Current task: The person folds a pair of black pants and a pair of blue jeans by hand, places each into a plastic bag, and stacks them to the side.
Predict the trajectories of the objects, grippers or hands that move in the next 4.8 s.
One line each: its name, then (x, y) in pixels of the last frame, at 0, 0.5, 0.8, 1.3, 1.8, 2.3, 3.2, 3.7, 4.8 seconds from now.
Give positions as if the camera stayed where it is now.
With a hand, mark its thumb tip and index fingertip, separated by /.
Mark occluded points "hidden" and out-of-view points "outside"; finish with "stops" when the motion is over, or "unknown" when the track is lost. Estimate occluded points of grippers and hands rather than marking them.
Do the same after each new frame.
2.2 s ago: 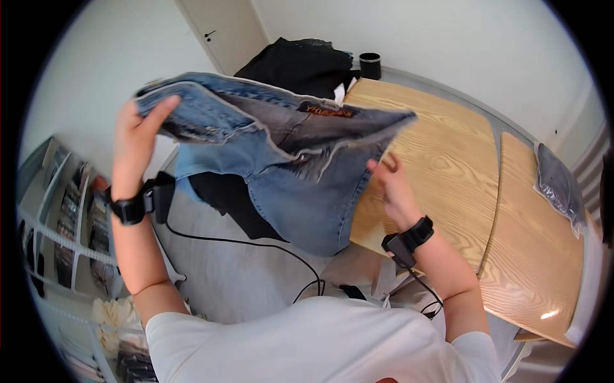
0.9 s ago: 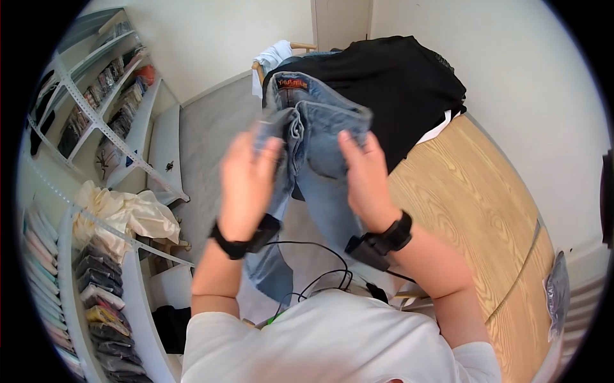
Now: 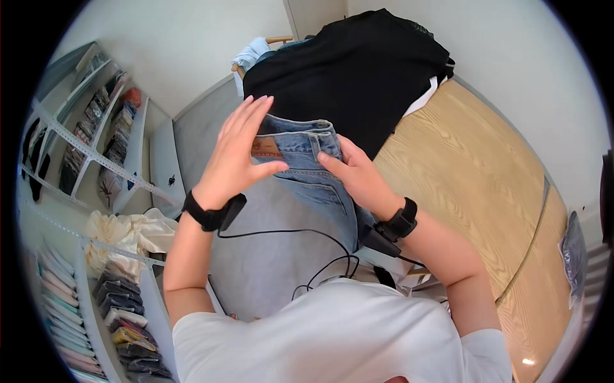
blue jeans: (309, 172) (333, 157) (294, 116) (311, 139) (566, 195) (485, 214) (502, 255) (471, 266) (501, 277)
left hand: (283, 157)/(273, 98) (305, 116)/(279, 105) outside unknown
right hand: (319, 151)/(314, 146) (367, 142)/(369, 117) (355, 189)/(364, 159) (381, 199)/(376, 193) unknown

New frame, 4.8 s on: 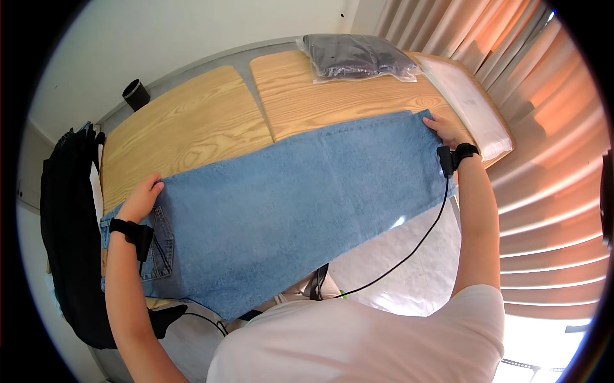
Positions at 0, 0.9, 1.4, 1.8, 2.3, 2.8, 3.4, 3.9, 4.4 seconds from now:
blue jeans: (283, 206) (292, 197) (274, 203) (266, 207) (277, 199) (278, 201) (266, 209) (253, 212) (223, 238)
left hand: (162, 185)/(160, 183) (164, 179)/(161, 178) (166, 178)/(162, 179) (155, 179)/(151, 182) (137, 196)/(134, 197) (135, 196)/(132, 197) (152, 178)/(150, 179) (127, 196)/(124, 197) (198, 298)/(190, 262)
right hand: (422, 115)/(417, 119) (438, 137)/(440, 149) (448, 150)/(453, 160) (444, 154)/(445, 156) (440, 156)/(442, 157) (441, 154)/(440, 159) (456, 153)/(456, 159) (453, 163)/(450, 165) (293, 287)/(271, 258)

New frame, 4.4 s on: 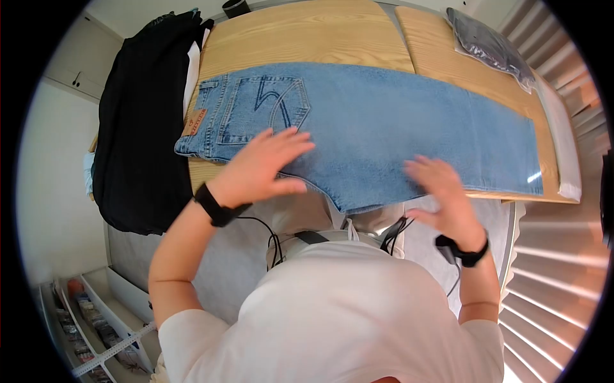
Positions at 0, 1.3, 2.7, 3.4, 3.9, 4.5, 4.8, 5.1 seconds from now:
blue jeans: (365, 129) (356, 114) (382, 113) (367, 121) (368, 120) (373, 126) (377, 116) (350, 108)
left hand: (300, 184)/(309, 143) (273, 148)/(274, 142) (365, 161)/(368, 123) stops
right hand: (412, 207)/(412, 166) (434, 154)/(437, 149) (408, 143)/(417, 123) (525, 178)/(539, 183) (542, 168)/(538, 166) (542, 173)/(536, 165) (553, 141)/(547, 133) (425, 157)/(405, 122)

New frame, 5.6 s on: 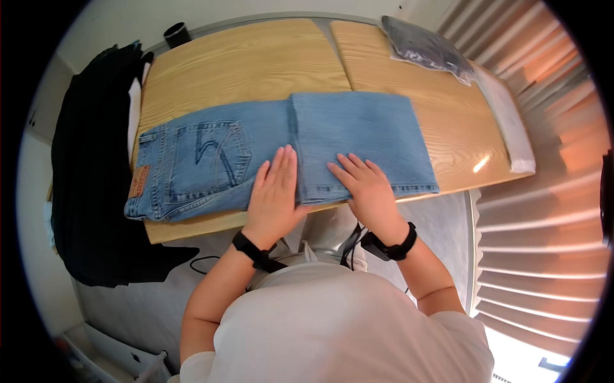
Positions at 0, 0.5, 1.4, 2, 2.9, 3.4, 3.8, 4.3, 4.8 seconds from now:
blue jeans: (283, 151) (286, 150) (265, 157) (305, 142) (363, 146) (359, 147) (360, 145) (356, 112) (356, 112)
left hand: (310, 202)/(298, 152) (303, 204)/(313, 162) (137, 221)/(147, 216) (195, 42)/(193, 24) (325, 197)/(335, 160) (330, 201)/(334, 167) (327, 207)/(338, 174) (325, 178)/(323, 139) (335, 178)/(322, 142)
right hand: (353, 188)/(335, 161) (401, 181)/(407, 160) (329, 200)/(307, 177) (316, 206)/(309, 179) (451, 169)/(454, 164) (429, 153)/(431, 147) (432, 159)/(442, 152) (487, 124)/(491, 115) (512, 156)/(512, 155)

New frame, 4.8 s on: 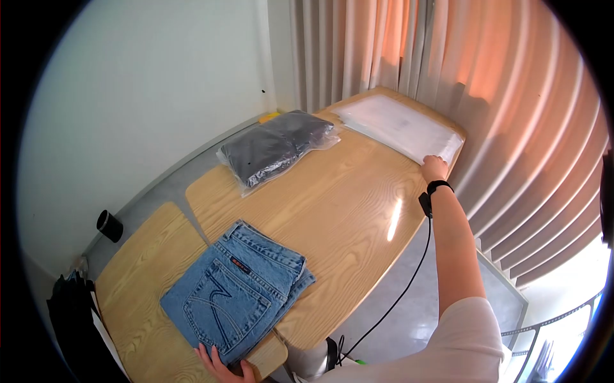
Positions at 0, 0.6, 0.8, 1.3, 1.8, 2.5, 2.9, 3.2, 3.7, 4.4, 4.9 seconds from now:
blue jeans: (236, 290) (236, 290) (236, 290) (236, 290) (236, 290) (236, 290) (236, 290) (236, 290) (236, 290) (233, 296) (273, 280)
clear plastic bag: (398, 127) (400, 127) (399, 127) (400, 128) (398, 145) (318, 264) (318, 263) (317, 267) (223, 313) (177, 337) (173, 350)
right hand: (425, 164)/(426, 161) (421, 147)/(424, 148) (415, 147)/(420, 148) (411, 152)/(416, 154) (394, 149)/(394, 158) (306, 349)/(283, 340) unknown

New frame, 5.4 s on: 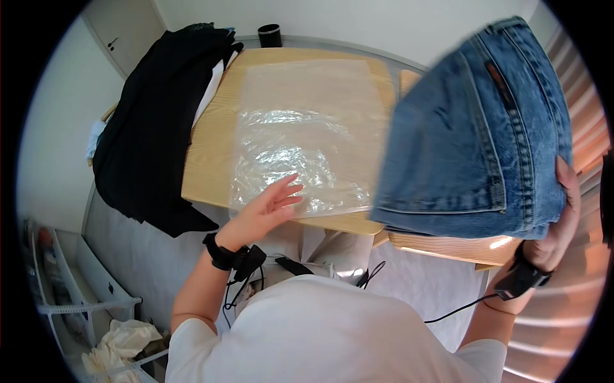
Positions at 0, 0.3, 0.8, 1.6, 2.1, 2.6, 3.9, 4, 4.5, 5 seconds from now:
blue jeans: (475, 144) (322, 153) (318, 174) (321, 174) (355, 154) (353, 156) (410, 201) (390, 205) (214, 228) (269, 223)
clear plastic bag: (307, 139) (307, 139) (307, 139) (307, 139) (307, 139) (307, 139) (289, 148) (283, 149) (273, 132) (269, 125)
left hand: (292, 209)/(295, 175) (253, 191)/(253, 177) (262, 199)/(253, 178) (269, 195)/(249, 163) (362, 219)/(368, 163) (352, 219)/(358, 168) (250, 218)/(252, 207) (246, 209)/(250, 205) (247, 163)/(270, 151) (234, 165)/(266, 122)
right hand: (555, 160)/(536, 140) (405, 164)/(396, 150) (386, 183)/(380, 174) (338, 212)/(330, 196) (349, 216)/(342, 195) (384, 186)/(382, 166) (483, 247)/(483, 234) (476, 253)/(480, 235) (364, 274)/(385, 240) (350, 240)/(359, 227)

